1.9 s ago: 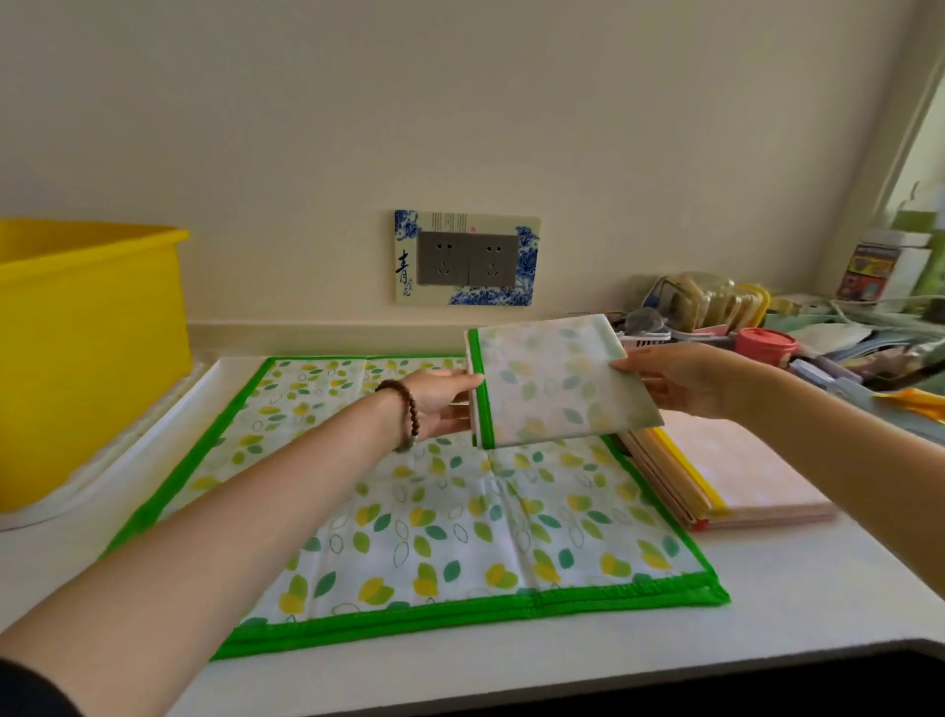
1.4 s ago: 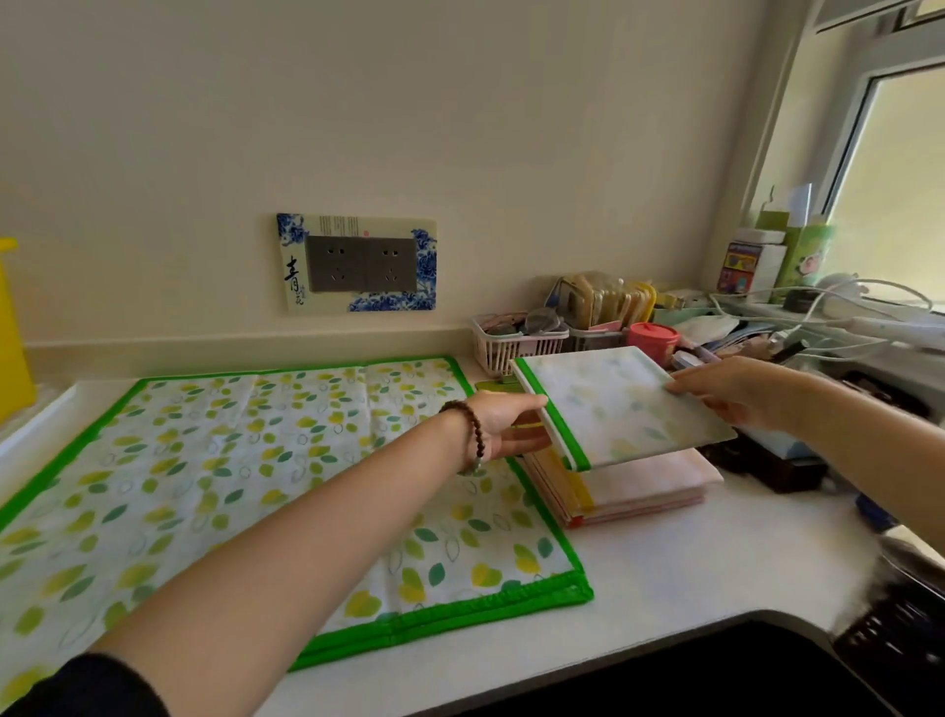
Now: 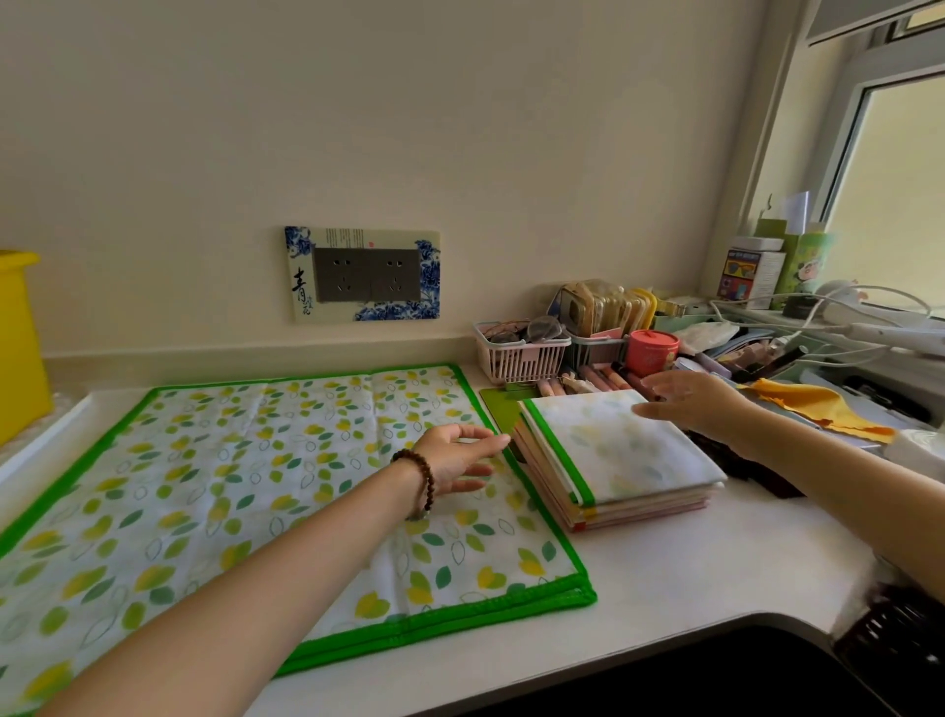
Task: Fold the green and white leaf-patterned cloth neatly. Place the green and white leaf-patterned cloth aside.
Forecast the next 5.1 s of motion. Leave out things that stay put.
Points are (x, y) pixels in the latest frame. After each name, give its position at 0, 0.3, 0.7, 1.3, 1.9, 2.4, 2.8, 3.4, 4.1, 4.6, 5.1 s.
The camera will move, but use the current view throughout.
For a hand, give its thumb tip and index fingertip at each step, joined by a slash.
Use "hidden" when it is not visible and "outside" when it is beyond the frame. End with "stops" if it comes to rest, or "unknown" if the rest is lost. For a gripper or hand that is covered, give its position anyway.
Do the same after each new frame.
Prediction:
green-edged leaf-patterned cloth: (288, 480) (288, 480) (288, 480) (288, 480) (270, 499) (279, 487) (300, 490) (315, 467) (307, 469) stops
left hand: (511, 434)/(498, 434) (408, 463)/(400, 446) (247, 612)/(267, 522) (163, 703)/(224, 574) (175, 623)/(177, 629) (184, 560)/(168, 577) (177, 475)/(160, 490) (274, 495)/(282, 469) (274, 516)/(276, 474) (273, 520)/(274, 473) (277, 527)/(275, 474)
right hand: (630, 409)/(639, 383) (515, 415)/(519, 380) (329, 540)/(335, 489) (243, 669)/(231, 617) (291, 627)/(275, 603) (387, 535)/(383, 555) (370, 472)/(383, 479) (375, 448)/(377, 447) (289, 471)/(292, 453) (346, 475)/(361, 443) (438, 466)/(454, 438)

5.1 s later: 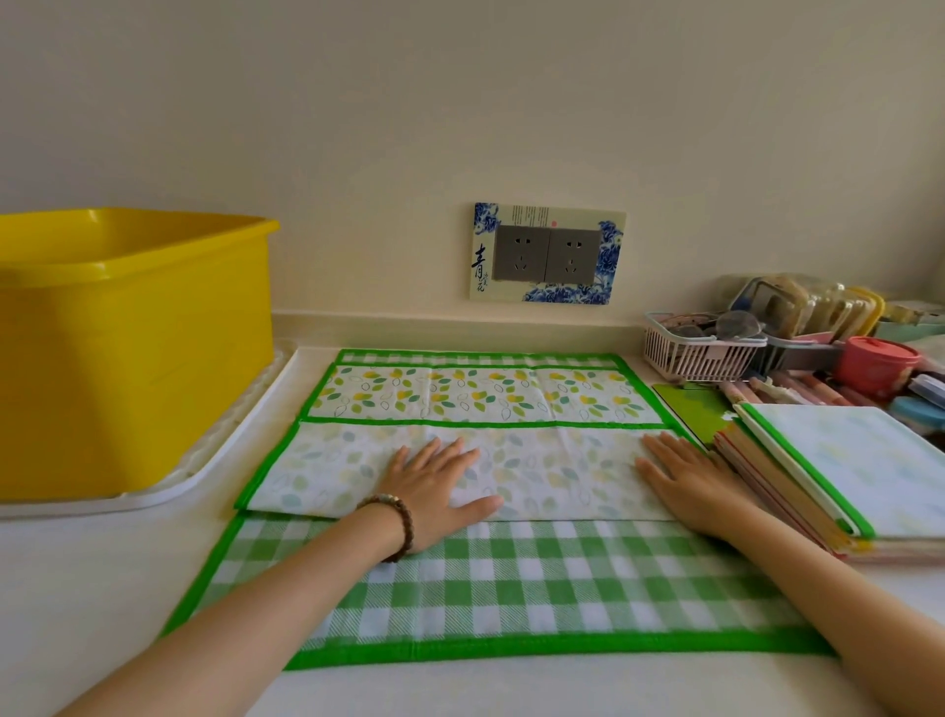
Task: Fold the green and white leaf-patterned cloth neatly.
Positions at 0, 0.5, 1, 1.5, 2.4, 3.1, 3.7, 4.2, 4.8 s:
green-edged leaf-patterned cloth: (495, 446) (495, 446) (495, 446) (495, 446) (490, 446) (492, 443) (510, 512) (497, 486) (489, 476)
left hand: (496, 498)/(478, 445) (505, 507)/(480, 446) (478, 509)/(470, 451) (386, 507)/(389, 448) (441, 500)/(461, 478) (437, 470)/(439, 488) (433, 475)/(387, 485) (493, 505)/(486, 466) (481, 482)/(466, 442)
right hand: (637, 461)/(644, 433) (507, 450)/(505, 423) (502, 458)/(504, 428) (502, 459)/(505, 428) (501, 486)/(480, 463) (578, 488)/(569, 493) (590, 494)/(602, 504) (559, 457)/(558, 460) (543, 423)/(544, 425)

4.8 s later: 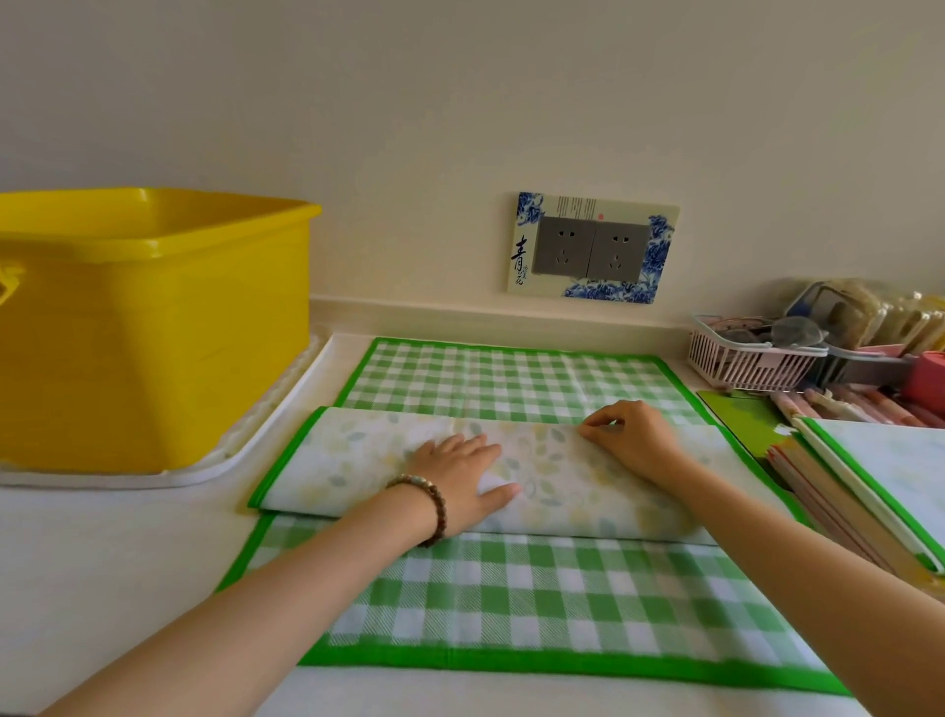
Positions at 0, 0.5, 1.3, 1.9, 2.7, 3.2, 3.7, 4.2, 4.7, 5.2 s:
green-edged leaf-patterned cloth: (524, 476) (523, 475) (523, 475) (523, 475) (523, 475) (523, 475) (535, 475) (512, 495) (552, 501) (565, 530)
left hand: (517, 483)/(502, 440) (512, 481)/(500, 438) (528, 507)/(500, 440) (543, 513)/(512, 454) (456, 515)/(445, 451) (418, 510)/(410, 454) (519, 444)/(512, 419) (487, 433)/(486, 439) (503, 476)/(484, 488) (494, 688)/(519, 519)
right hand: (582, 425)/(582, 427) (527, 449)/(519, 427) (639, 474)/(645, 441) (616, 465)/(618, 436) (540, 466)/(541, 434) (543, 471)/(546, 438) (617, 532)/(590, 508) (644, 495)/(604, 489) (604, 431)/(601, 430) (672, 564)/(621, 519)

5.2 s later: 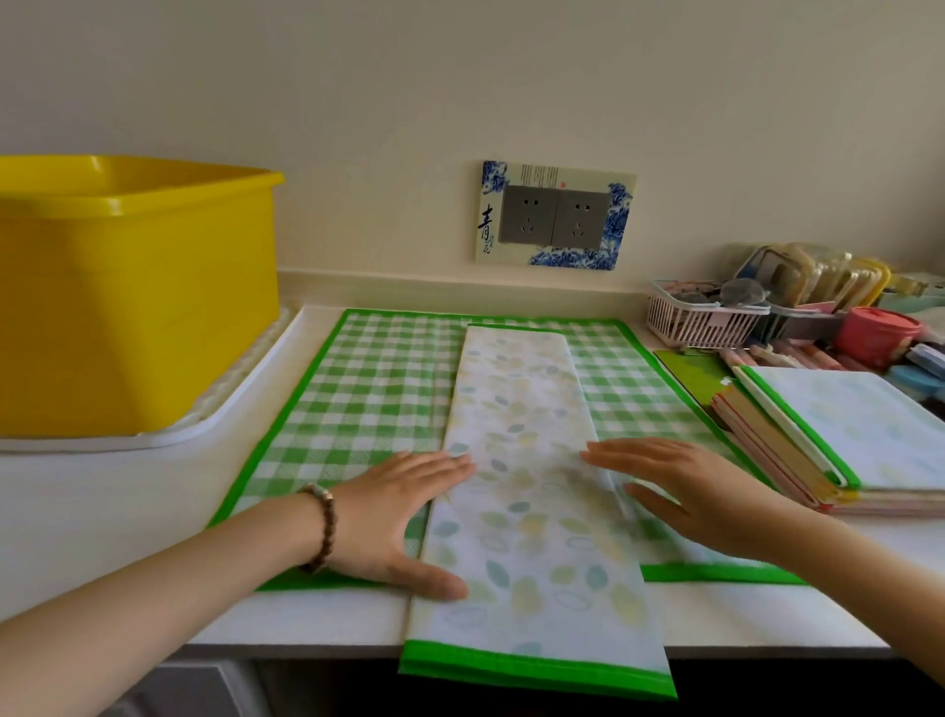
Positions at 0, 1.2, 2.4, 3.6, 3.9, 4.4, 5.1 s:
green-edged leaf-patterned cloth: (524, 466) (515, 423) (515, 394) (515, 390) (517, 390) (513, 391) (524, 478)
left hand: (460, 595)/(484, 461) (430, 397)/(468, 422) (474, 435)/(499, 425) (470, 467)/(488, 438) (483, 452)/(486, 417) (478, 457)/(485, 416) (445, 531)/(492, 495)
right hand: (621, 493)/(575, 456) (604, 465)/(582, 450) (573, 418)/(587, 422) (599, 480)/(569, 438) (583, 462)/(564, 438) (595, 446)/(575, 435) (592, 542)/(554, 469)

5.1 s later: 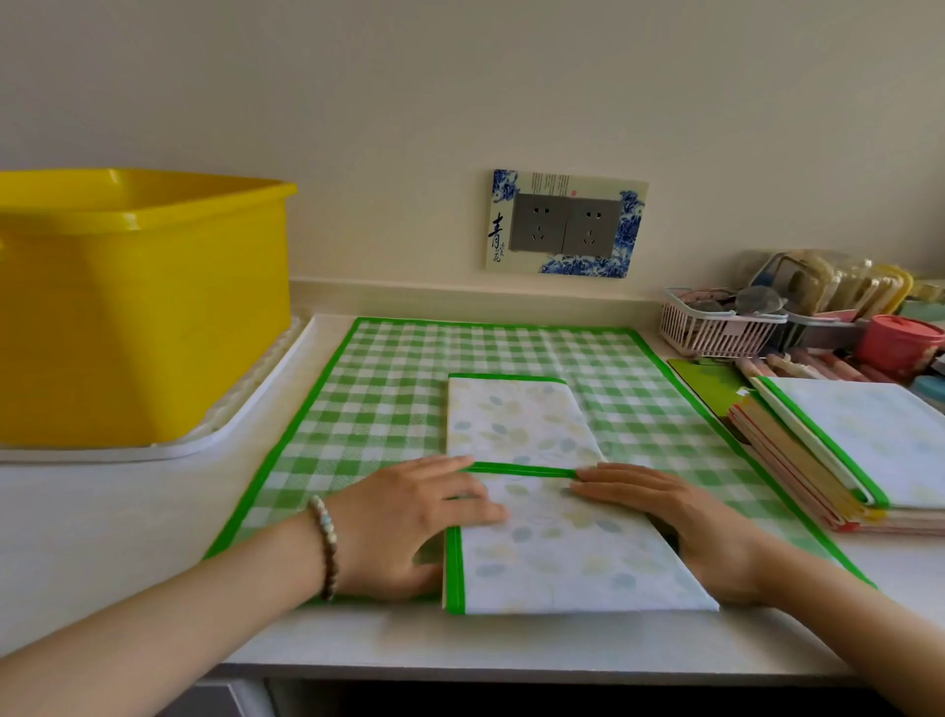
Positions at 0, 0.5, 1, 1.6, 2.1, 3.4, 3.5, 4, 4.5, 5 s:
green-edged leaf-patterned cloth: (539, 495) (549, 411) (526, 411) (524, 417) (524, 417) (524, 417) (524, 417) (533, 420) (702, 358) (942, 405)
left hand: (457, 548)/(505, 510) (476, 457)/(468, 464) (471, 439)/(446, 432) (484, 413)/(485, 389) (485, 413)/(486, 387) (500, 397)/(489, 372) (504, 394)/(482, 367) (514, 376)/(461, 394) (627, 347)/(630, 369) (835, 378)/(820, 392)
right hand: (609, 561)/(569, 484) (592, 454)/(608, 481) (569, 436)/(592, 431) (549, 419)/(574, 371) (528, 409)/(541, 385) (552, 388)/(558, 372) (566, 377)/(575, 362) (575, 408)/(583, 419) (740, 336)/(713, 339) outside

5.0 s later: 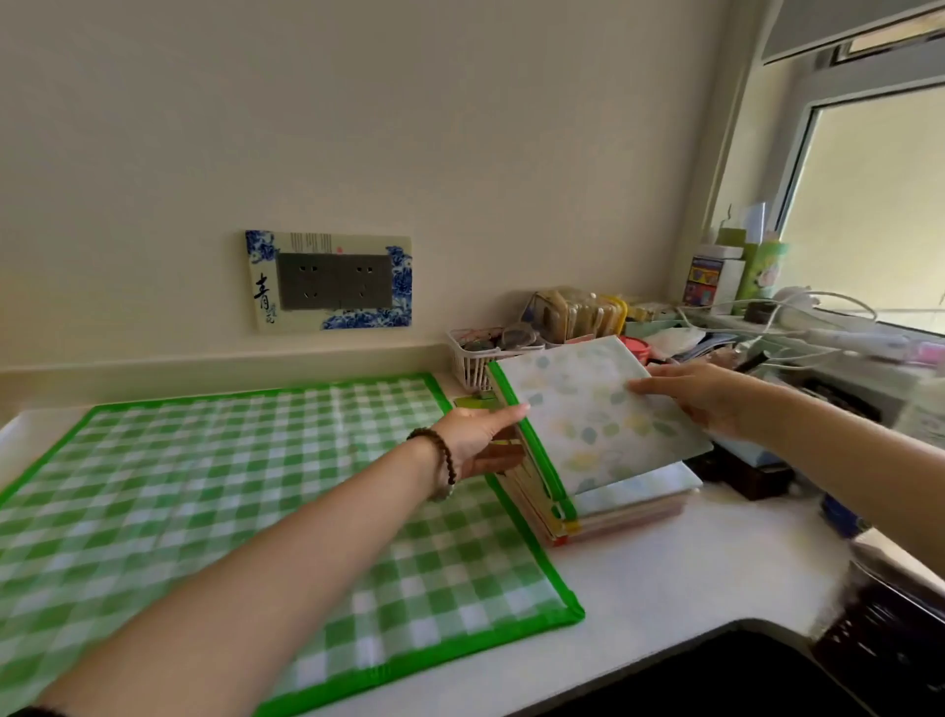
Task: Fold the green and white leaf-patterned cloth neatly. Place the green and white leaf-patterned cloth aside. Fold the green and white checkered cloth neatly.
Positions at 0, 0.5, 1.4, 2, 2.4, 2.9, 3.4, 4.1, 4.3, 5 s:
green-edged leaf-patterned cloth: (595, 421) (595, 452) (605, 438) stops
green and white checkered cloth: (266, 510) (266, 510) (266, 510) (266, 510) (266, 510) (271, 512) (283, 505) (298, 483) (295, 486) (304, 478)
left hand: (531, 408)/(525, 422) (542, 440)/(525, 453) (339, 494)/(337, 487) outside/(150, 609) outside/(147, 679) outside (74, 594)/(78, 611) (216, 486)/(235, 460) (237, 529)/(249, 491) (237, 539)/(240, 492)
right hand: (626, 388)/(620, 386) (622, 427)/(625, 425) (377, 456)/(382, 414) (188, 705)/(189, 620) outside/(148, 708) (242, 696)/(213, 697) (335, 547)/(344, 557) (356, 452)/(356, 449) (358, 453)/(359, 451) (255, 489)/(261, 465)

